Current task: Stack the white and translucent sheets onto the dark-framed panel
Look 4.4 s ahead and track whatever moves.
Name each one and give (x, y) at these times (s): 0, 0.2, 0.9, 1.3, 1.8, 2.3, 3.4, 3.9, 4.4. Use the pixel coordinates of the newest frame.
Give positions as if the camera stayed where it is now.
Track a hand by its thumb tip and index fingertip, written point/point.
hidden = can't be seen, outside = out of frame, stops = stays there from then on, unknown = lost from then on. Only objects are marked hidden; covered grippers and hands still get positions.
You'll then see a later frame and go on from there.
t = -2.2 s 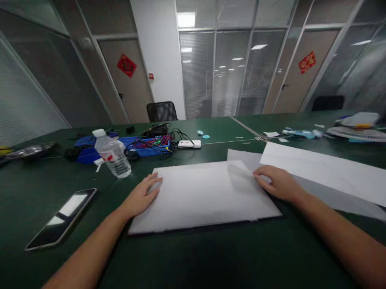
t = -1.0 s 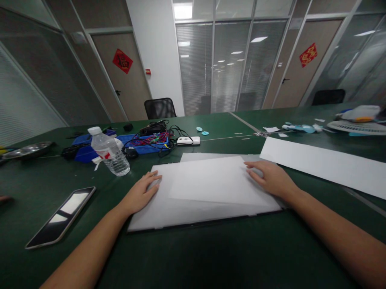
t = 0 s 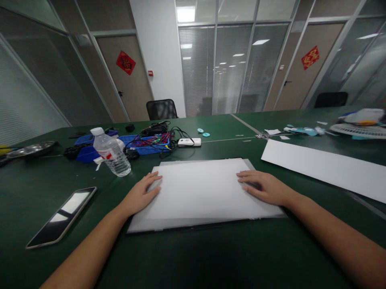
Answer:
dark-framed panel: (202, 193) (202, 193) (202, 193) (202, 193) (202, 193) (202, 193) (202, 193) (203, 192) (207, 185)
white sheet: (329, 167) (329, 167) (329, 167) (316, 173) (274, 182) (239, 187) (202, 193) (203, 190) (207, 184)
translucent sheet: (208, 188) (205, 191) (202, 193) (202, 193) (202, 193) (202, 193) hidden hidden hidden
left hand: (161, 188)/(162, 177) (161, 188)/(161, 177) (159, 188)/(162, 178) (160, 187)/(162, 178) (159, 187)/(162, 178) (161, 187)/(162, 179) (158, 191)/(163, 180) (155, 193)/(164, 178) (154, 192)/(164, 177)
right hand: (246, 188)/(238, 182) (247, 190)/(237, 182) (277, 166)/(281, 163) (268, 165)/(271, 167) (261, 168)/(260, 168) (263, 169)/(267, 171) (250, 176)/(247, 171) (258, 164)/(251, 158) (258, 168)/(256, 153)

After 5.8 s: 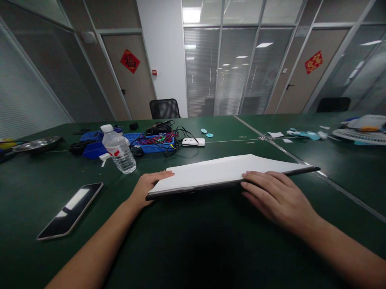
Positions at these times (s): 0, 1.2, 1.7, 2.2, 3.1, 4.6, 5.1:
dark-framed panel: (220, 177) hidden hidden hidden (210, 186) stops
white sheet: (217, 172) hidden hidden (348, 188) (334, 184) (218, 180) (215, 184)
left hand: (169, 188)/(173, 176) (156, 170)/(162, 174) (161, 177)/(163, 176) (155, 169)/(158, 170) (159, 178)/(161, 172) (158, 182)/(165, 176) (162, 183)/(164, 175)

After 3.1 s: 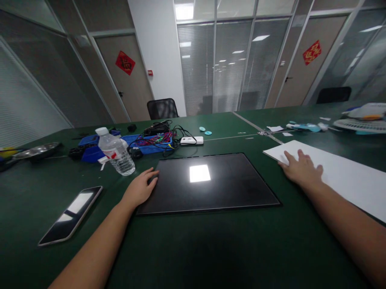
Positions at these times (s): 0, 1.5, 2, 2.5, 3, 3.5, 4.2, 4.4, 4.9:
white sheet: (335, 175) (216, 178) (213, 182) (212, 185) (208, 184) stops
translucent sheet: hidden (304, 163) (304, 163) (304, 163) (304, 163) (304, 163) (295, 160) (291, 158) (244, 180)
left hand: (158, 179)/(159, 173) (156, 183)/(163, 176) (161, 184)/(163, 176) (152, 189)/(162, 177) (150, 189)/(161, 177) (155, 186)/(162, 177) stops
right hand: (280, 159)/(284, 153) (238, 190)/(230, 180) (235, 206)/(221, 196) (247, 172)/(244, 163) (253, 168)/(252, 166) (274, 163)/(276, 156) unknown

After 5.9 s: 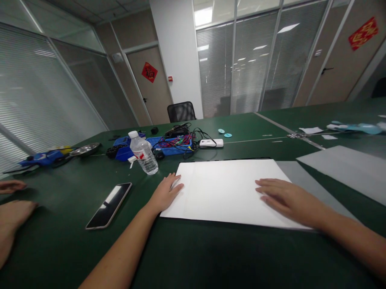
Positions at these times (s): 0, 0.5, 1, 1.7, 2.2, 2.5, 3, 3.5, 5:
translucent sheet: (250, 193) (252, 192) (236, 191) (209, 192) (209, 192) (209, 192) hidden hidden hidden
translucent sheet: (351, 172) (351, 172) (351, 172) outside (316, 192) (303, 187) (267, 187) (247, 191) (234, 190)
right hand: (265, 199)/(256, 192) (278, 185)/(272, 182) (282, 183)/(274, 174) (326, 168)/(320, 162) (261, 201)/(246, 196) (274, 183)/(271, 172) (267, 185)/(260, 177) (272, 186)/(269, 177) (276, 212)/(259, 188)

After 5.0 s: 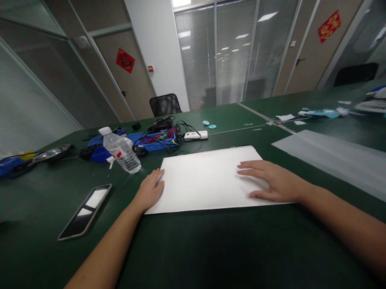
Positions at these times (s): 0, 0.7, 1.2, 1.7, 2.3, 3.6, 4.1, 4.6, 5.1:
translucent sheet: (335, 160) (335, 160) (335, 160) (335, 159) (326, 158) (262, 173) (229, 186) (226, 189) (223, 193)
right hand: (252, 194)/(237, 174) (249, 201)/(236, 182) (260, 161)/(259, 159) (286, 154)/(298, 156) (286, 154)/(288, 152) (279, 153)/(283, 149) (255, 166)/(255, 159) (262, 161)/(256, 159) (252, 170)/(249, 166)

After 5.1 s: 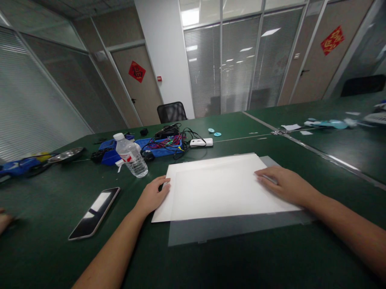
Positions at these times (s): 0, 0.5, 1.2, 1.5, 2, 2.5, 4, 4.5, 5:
dark-framed panel: (220, 188) (220, 188) (220, 188) (220, 188) (220, 188) (220, 188) (227, 182) (231, 177) (236, 173)
white sheet: (220, 187) (220, 187) (220, 187) (220, 187) (220, 187) (220, 187) (227, 180) (231, 173) (236, 169)
translucent sheet: (234, 199) (229, 195) (224, 191) (222, 191) (221, 188) (220, 187) (228, 181) (230, 174) (234, 170)
left hand: (170, 184)/(171, 181) (176, 191)/(170, 180) (169, 186)/(169, 180) (168, 185)/(170, 179) (165, 183)/(168, 179) (163, 183)/(169, 178) (167, 183)/(169, 179) (169, 184)/(169, 172) (168, 182)/(174, 178)
right hand: (259, 179)/(255, 175) (255, 182)/(250, 170) (270, 169)/(270, 158) (268, 170)/(269, 159) (271, 169)/(268, 161) (273, 169)/(273, 159) (276, 167)/(273, 161) (288, 161)/(285, 164) unknown

